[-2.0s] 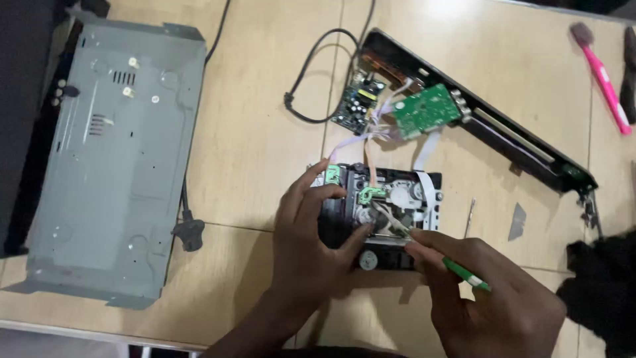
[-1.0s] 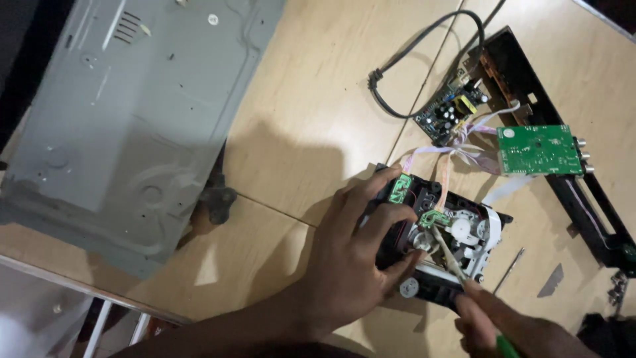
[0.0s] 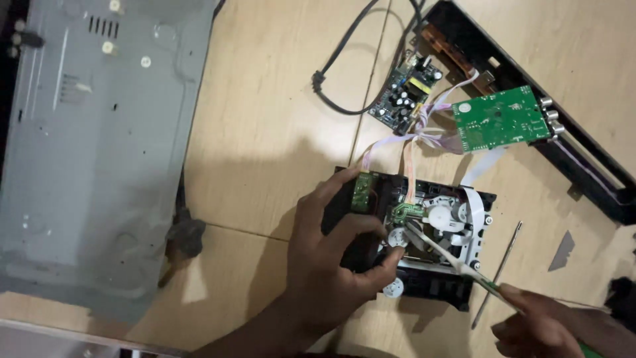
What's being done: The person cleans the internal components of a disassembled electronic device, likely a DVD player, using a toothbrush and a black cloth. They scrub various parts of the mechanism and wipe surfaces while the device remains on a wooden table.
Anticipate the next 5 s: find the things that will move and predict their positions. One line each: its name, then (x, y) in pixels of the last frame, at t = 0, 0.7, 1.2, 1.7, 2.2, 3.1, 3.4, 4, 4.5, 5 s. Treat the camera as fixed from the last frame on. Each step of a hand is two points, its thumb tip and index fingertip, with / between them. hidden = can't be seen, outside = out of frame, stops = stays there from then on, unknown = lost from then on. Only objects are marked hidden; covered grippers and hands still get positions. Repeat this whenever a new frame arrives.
green and white toothbrush: (497, 291) (475, 293) (475, 299) (507, 289) (512, 307) (497, 297) (513, 313) (489, 335) (439, 323) (417, 347)
black disc drive mechanism: (409, 237) (418, 233) (419, 234) (410, 238) (409, 247) (410, 255) (410, 256) (411, 246) stops
left hand: (394, 243)/(379, 229) (402, 238)/(383, 222) (403, 239)/(393, 233) (395, 244)/(394, 249) (398, 252)/(391, 251) (396, 258)/(395, 258) (395, 254)/(394, 256) (399, 252)/(395, 252) (390, 249)/(393, 251) (392, 247)/(393, 251)
right hand: (505, 289)/(506, 310) (503, 332)/(467, 281) (471, 284)/(474, 319) (547, 283)/(503, 266) (535, 301)/(494, 278) (511, 292)/(484, 279) (533, 300)/(492, 290) (513, 344)/(482, 313) outside/(442, 324) outside/(410, 342)

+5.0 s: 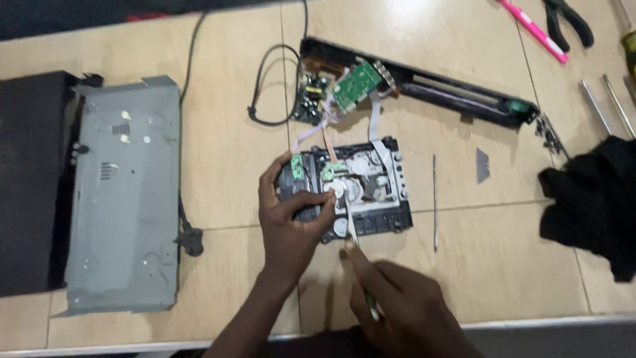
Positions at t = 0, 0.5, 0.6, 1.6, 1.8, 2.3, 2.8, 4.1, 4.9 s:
green and white toothbrush: (358, 254) (343, 256) (344, 241) (335, 252) (345, 234) (388, 229) (372, 242) (364, 256) (371, 241)
left hand: (330, 197)/(331, 200) (333, 198)/(331, 199) (333, 198)/(332, 199) (324, 205)/(332, 198) (326, 203)/(332, 200) (320, 201)/(326, 193) stops
right hand: (359, 282)/(346, 247) (336, 292)/(319, 269) (331, 286)/(321, 260) (327, 282)/(318, 255) (331, 261)/(327, 240) (392, 253)/(386, 215) (380, 280)/(373, 234) (363, 285)/(355, 245) (374, 272)/(364, 232)

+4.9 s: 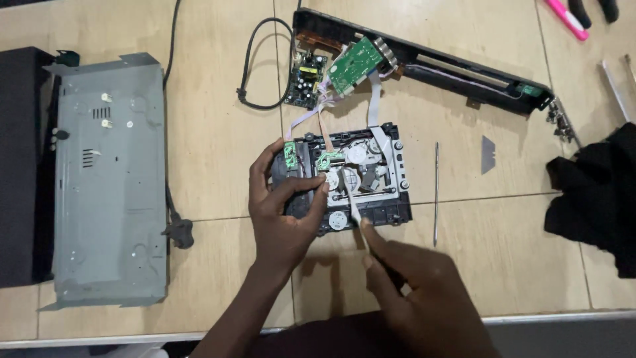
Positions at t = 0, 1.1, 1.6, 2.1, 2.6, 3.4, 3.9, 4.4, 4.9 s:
green and white toothbrush: (366, 234) (415, 237) (406, 225) (405, 224) (386, 253) (354, 263) (350, 274) (347, 271) (343, 263)
left hand: (321, 183)/(321, 180) (346, 237)/(326, 207) (336, 227)/(325, 219) stops
right hand: (369, 266)/(358, 223) (432, 248)/(420, 235) (425, 235)/(414, 222) (426, 233)/(411, 217) (400, 279)/(396, 263) (349, 299)/(352, 275) (344, 309)/(352, 286) (338, 309)/(348, 275) (335, 305)/(344, 282)

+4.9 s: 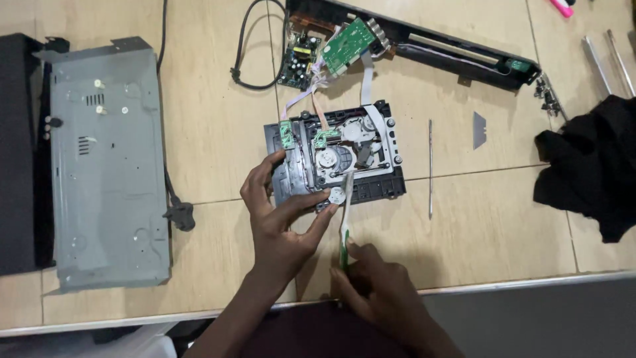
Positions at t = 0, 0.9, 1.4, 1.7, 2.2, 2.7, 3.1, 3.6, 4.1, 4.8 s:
green and white toothbrush: (345, 239) (349, 239) (351, 240) (353, 239) (387, 228) (409, 184) (461, 172) (442, 145) (476, 150) (484, 147)
black disc drive mechanism: (334, 157) (336, 153) (328, 145) (327, 143) (322, 144) (323, 141) (325, 139) (336, 144) (335, 146) (325, 142)
left hand: (334, 202)/(330, 194) (333, 198)/(327, 187) (327, 189)/(323, 179) (326, 188)/(322, 180) (325, 188)/(320, 181) (326, 188)/(320, 181) (325, 186)/(322, 177) (344, 194)/(325, 169) (340, 198)/(319, 171) (334, 195)/(305, 164)
right hand: (337, 278)/(346, 257) (344, 280)/(348, 249) (346, 280)/(355, 255) (350, 277)/(356, 251) (393, 251)/(379, 219) (461, 201)/(410, 177) (473, 184)/(464, 167) (465, 163)/(474, 149) (497, 174)/(496, 164) outside

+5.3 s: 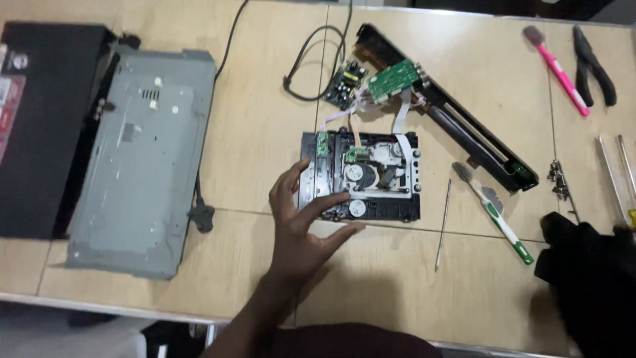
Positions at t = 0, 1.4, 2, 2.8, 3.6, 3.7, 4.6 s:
black cloth: (591, 283) (527, 271) (527, 274) (541, 270) (529, 261) (530, 263) (514, 258)
left hand: (361, 224)/(348, 199) (354, 219)/(341, 198) (356, 221)/(350, 207) (347, 218)/(354, 207) (367, 225)/(348, 182) (369, 225)/(349, 182) (354, 214)/(346, 180)
right hand: (563, 233)/(568, 234) (369, 205)/(362, 201) (369, 218)/(372, 220) (360, 236)/(366, 230) (368, 169)/(367, 162) (364, 172)/(360, 169) (369, 182)/(363, 174)

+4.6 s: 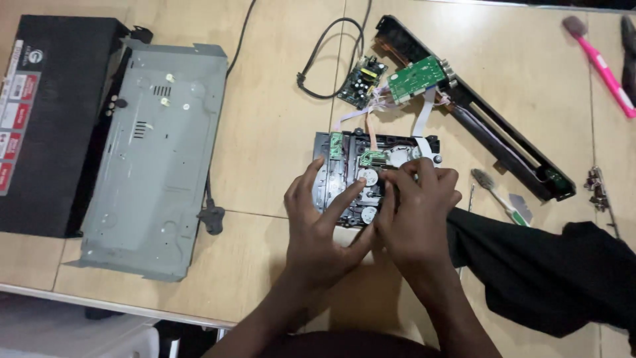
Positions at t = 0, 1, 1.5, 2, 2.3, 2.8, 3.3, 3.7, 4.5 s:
black cloth: (552, 276) (562, 280) (568, 283) (615, 296) (621, 284) outside outside outside outside
black disc drive mechanism: (375, 180) (374, 181) (375, 182) (375, 183) (379, 185) (378, 183) (376, 185) (380, 186) (374, 196)
left hand: (371, 218)/(364, 181) (365, 227)/(364, 182) (371, 221)/(365, 182) (381, 227)/(365, 187) (376, 230)/(361, 188) (359, 193)/(330, 154) (314, 200)/(303, 180) (321, 199)/(320, 189) (308, 203)/(322, 196)
right hand: (388, 183)/(382, 175) (381, 194)/(378, 187) (378, 196)/(372, 188) (505, 198)/(489, 181) (484, 270)/(526, 239) outside outside (451, 260)/(436, 248) (394, 223)/(396, 200)

